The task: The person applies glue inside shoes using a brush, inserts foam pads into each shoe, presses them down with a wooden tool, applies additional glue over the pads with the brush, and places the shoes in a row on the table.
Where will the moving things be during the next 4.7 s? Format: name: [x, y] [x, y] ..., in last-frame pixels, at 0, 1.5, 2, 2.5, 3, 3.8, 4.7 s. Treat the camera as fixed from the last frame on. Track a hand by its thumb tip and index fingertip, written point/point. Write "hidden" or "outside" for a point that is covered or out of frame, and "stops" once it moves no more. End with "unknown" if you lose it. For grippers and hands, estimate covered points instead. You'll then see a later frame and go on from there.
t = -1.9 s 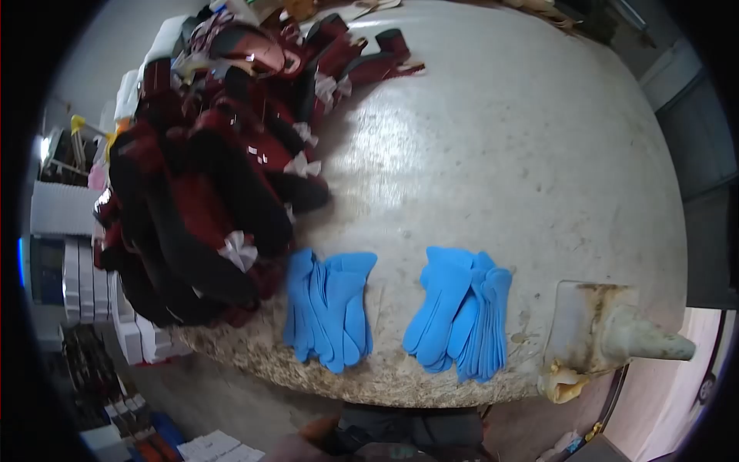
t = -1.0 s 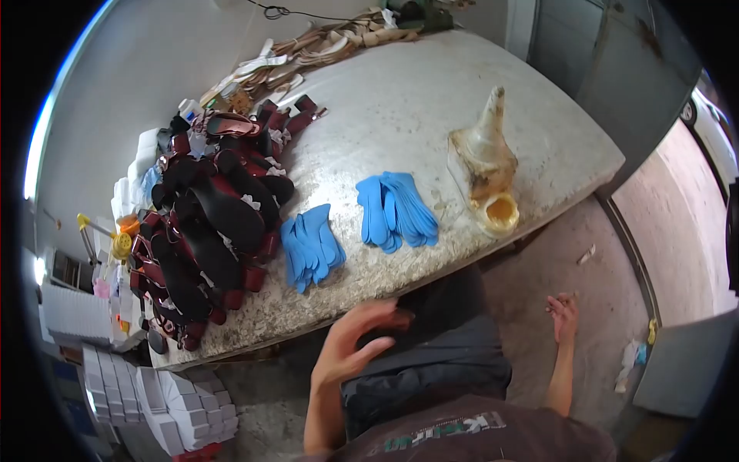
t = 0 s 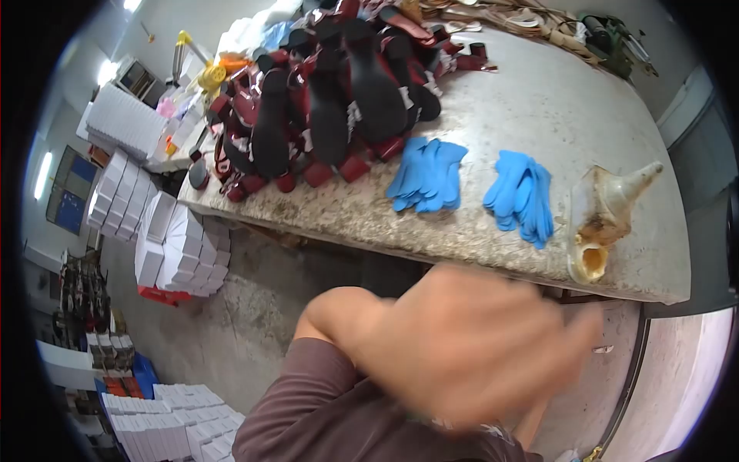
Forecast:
wooden-handled glue brush: hidden [553, 330] [525, 344] [636, 341] [643, 286] [686, 307] [521, 281]
red slingback shoe with bow and lace: [329, 112] [356, 246] [467, 270] [450, 274] [445, 273] [449, 284] [467, 282]
left hand: [548, 332]/[594, 287] [314, 248]/[358, 249] [434, 282]/[467, 273] [432, 265]/[461, 277] [425, 261]/[460, 270] [431, 276]/[451, 276] [425, 251]/[455, 245]
right hand: [562, 349]/[555, 353] [588, 347]/[558, 313] [498, 325]/[509, 297] [660, 346]/[641, 320] [631, 264]/[625, 267] [669, 293]/[657, 294] [508, 255]/[506, 259]

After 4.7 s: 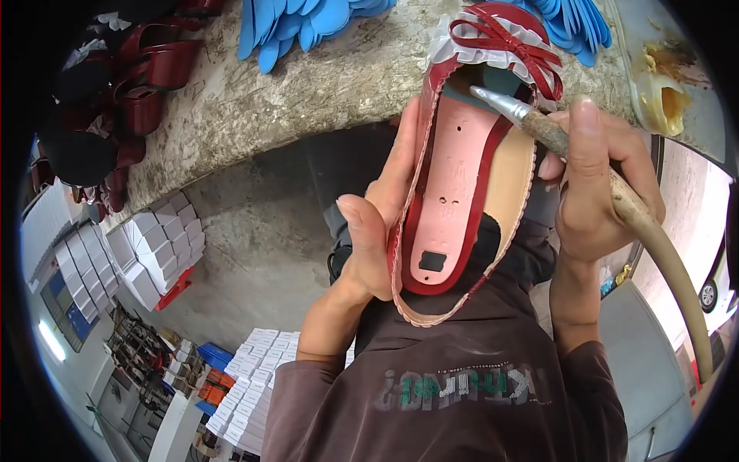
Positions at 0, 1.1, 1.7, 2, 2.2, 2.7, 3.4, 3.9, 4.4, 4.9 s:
wooden-handled glue brush: [621, 196] [551, 321] [572, 316] [666, 212] [583, 278] [591, 244] [531, 132] [576, 173] [567, 258] hidden
red slingback shoe with bow and lace: [468, 150] [449, 179] [463, 181] [478, 177] [487, 157] [499, 146] [435, 152] [446, 141] [483, 143] [346, 159]
left hand: [323, 206]/[417, 93] [282, 167]/[427, 89] [322, 175]/[432, 87] [350, 269]/[434, 95] [386, 276]/[426, 106] [490, 282]/[416, 117] [282, 171]/[411, 86] [293, 163]/[409, 73] [442, 273]/[407, 118] [258, 315]/[330, 159]
right hand: [579, 114]/[567, 119] [571, 292]/[551, 287] [522, 341]/[542, 289] [649, 225]/[652, 160] [556, 243]/[581, 209] [561, 169]/[571, 177] [480, 86]/[509, 124] [616, 139]/[601, 158] [531, 196]/[553, 198] unknown

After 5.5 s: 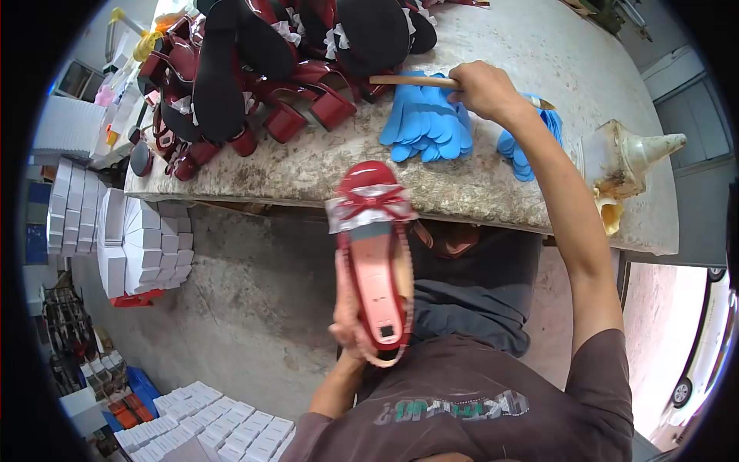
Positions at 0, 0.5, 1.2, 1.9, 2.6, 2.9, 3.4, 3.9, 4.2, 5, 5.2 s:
wooden-handled glue brush: [462, 85] [613, 258] [491, 236] [481, 288] [639, 284] [654, 272] [665, 273] [554, 260] [536, 287] [547, 256] [621, 269]
red slingback shoe with bow and lace: [373, 260] [486, 238] [481, 238] [485, 236] [481, 235] [480, 234] [501, 240] [489, 236] [485, 240] [491, 247] [503, 238]
blue foam insole pad: hidden [553, 268] [469, 259] [473, 247] [474, 248] [475, 248] [494, 254] [479, 245] [478, 242] [482, 251] [495, 243]
left hand: [335, 334]/[358, 256] [455, 242]/[484, 249] [463, 295]/[468, 269] [463, 291]/[467, 270] [453, 289]/[468, 263] [431, 225]/[477, 240] [463, 257]/[474, 224] [441, 227]/[468, 204] [442, 227]/[466, 207] [439, 227]/[470, 210] [484, 263]/[464, 205]
right hand: [459, 95]/[464, 86] [560, 247]/[562, 233] [494, 239]/[490, 229] [494, 268]/[488, 242] [644, 276]/[625, 252] [654, 249]/[641, 244] [675, 282]/[663, 276] [537, 235]/[532, 237] [533, 269]/[525, 272] [549, 246]/[537, 237] [632, 270]/[629, 253]

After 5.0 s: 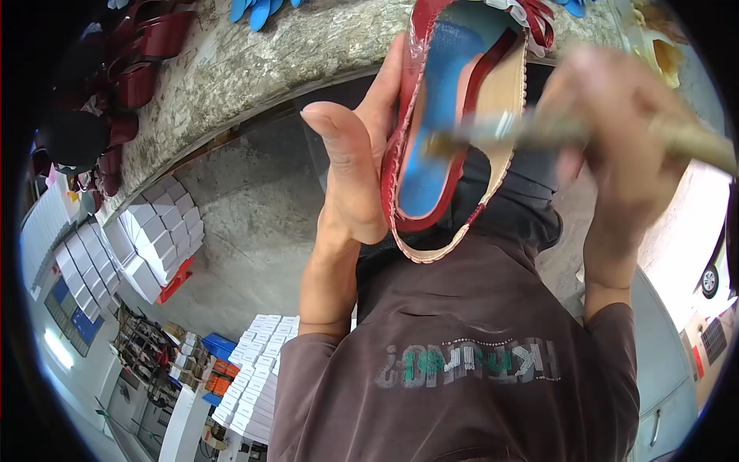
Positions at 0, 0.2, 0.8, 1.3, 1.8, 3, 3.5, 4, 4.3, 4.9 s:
wooden-handled glue brush: [595, 133] [724, 198] hidden hidden [463, 62] hidden hidden [670, 200] [679, 207] [669, 222]
red slingback shoe with bow and lace: [456, 110] [471, 89] [186, 201] [228, 196] [359, 115] [216, 195] hidden hidden hidden hidden
blue foam insole pad: [438, 121] [457, 106] [223, 247] [275, 259] hidden [234, 210] outside hidden hidden hidden
blue foam insole pad: hidden hidden hidden outside [347, 156] outside hidden hidden hidden hidden
left hand: [273, 128]/[405, 44] [404, 187]/[378, 40] [276, 364]/[188, 190] [326, 305]/[211, 193] [431, 224]/[291, 120] [282, 303]/[223, 191] unknown

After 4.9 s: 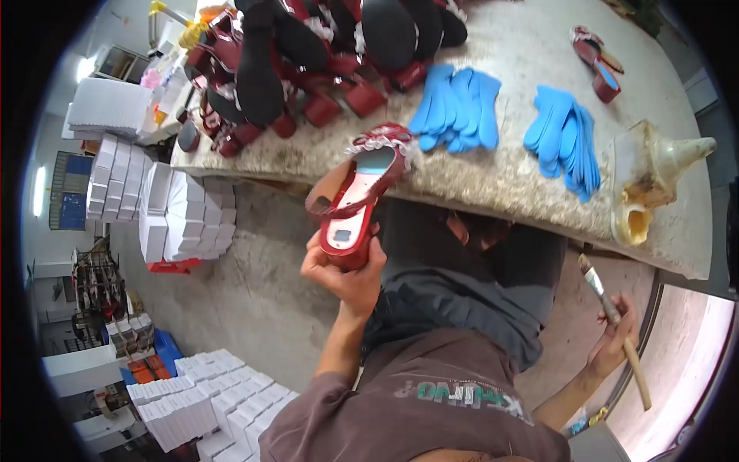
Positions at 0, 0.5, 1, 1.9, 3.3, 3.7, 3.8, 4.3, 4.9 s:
wooden-handled glue brush: [618, 323] [673, 340] [682, 283] [573, 257] [541, 284] [560, 292] [549, 293] [562, 289] [526, 232]
red slingback shoe with bow and lace: [360, 196] [369, 234] [496, 244] [508, 239] [504, 244] [510, 238] [516, 240] [518, 243] [491, 238]
left hand: [380, 238]/[318, 230] [308, 263]/[380, 220] [441, 238]/[488, 245] [447, 221]/[494, 214] [462, 205]/[495, 207] [454, 230]/[496, 211] [467, 238]/[500, 216] [490, 274]/[488, 220] [450, 184]/[489, 203]
right hand: [631, 317]/[617, 301] [683, 313]/[673, 296] [680, 270]/[674, 265] [557, 224]/[553, 230] [531, 298]/[531, 277] [541, 291]/[552, 268] [535, 271]/[545, 255] [554, 257]/[552, 262] [520, 200]/[535, 221]

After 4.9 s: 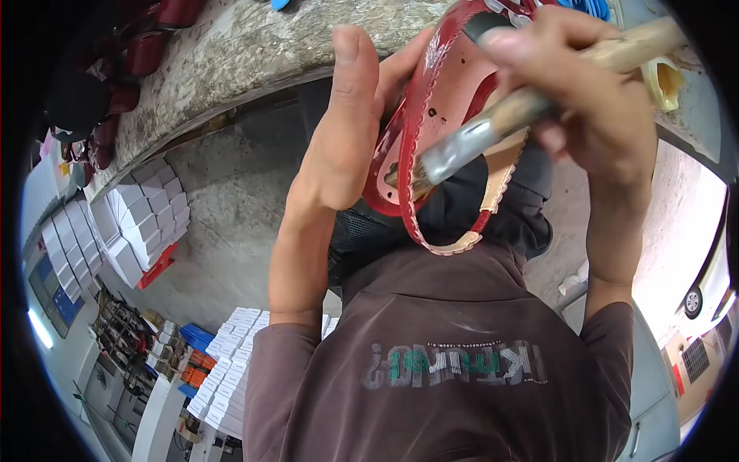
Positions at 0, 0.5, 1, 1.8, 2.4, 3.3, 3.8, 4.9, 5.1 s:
wooden-handled glue brush: [543, 98] hidden outside [506, 79] [459, 83] hidden [728, 250] [543, 218] [601, 144]
red slingback shoe with bow and lace: [450, 110] [365, 70] [289, 131] [437, 78] [437, 88] [427, 78] [436, 78] [419, 103] [431, 107]
blue foam insole pad: hidden hidden outside [419, 150] [421, 135] [418, 111] [432, 115] [402, 120] [411, 128]
left hand: [311, 32]/[430, 46] [170, 164]/[325, 47] [177, 253]/[272, 109] [360, 99]/[428, 105] [422, 190]/[431, 132] [341, 131]/[408, 118] [287, 106]/[429, 73] [269, 90]/[409, 38] [269, 106]/[412, 39]

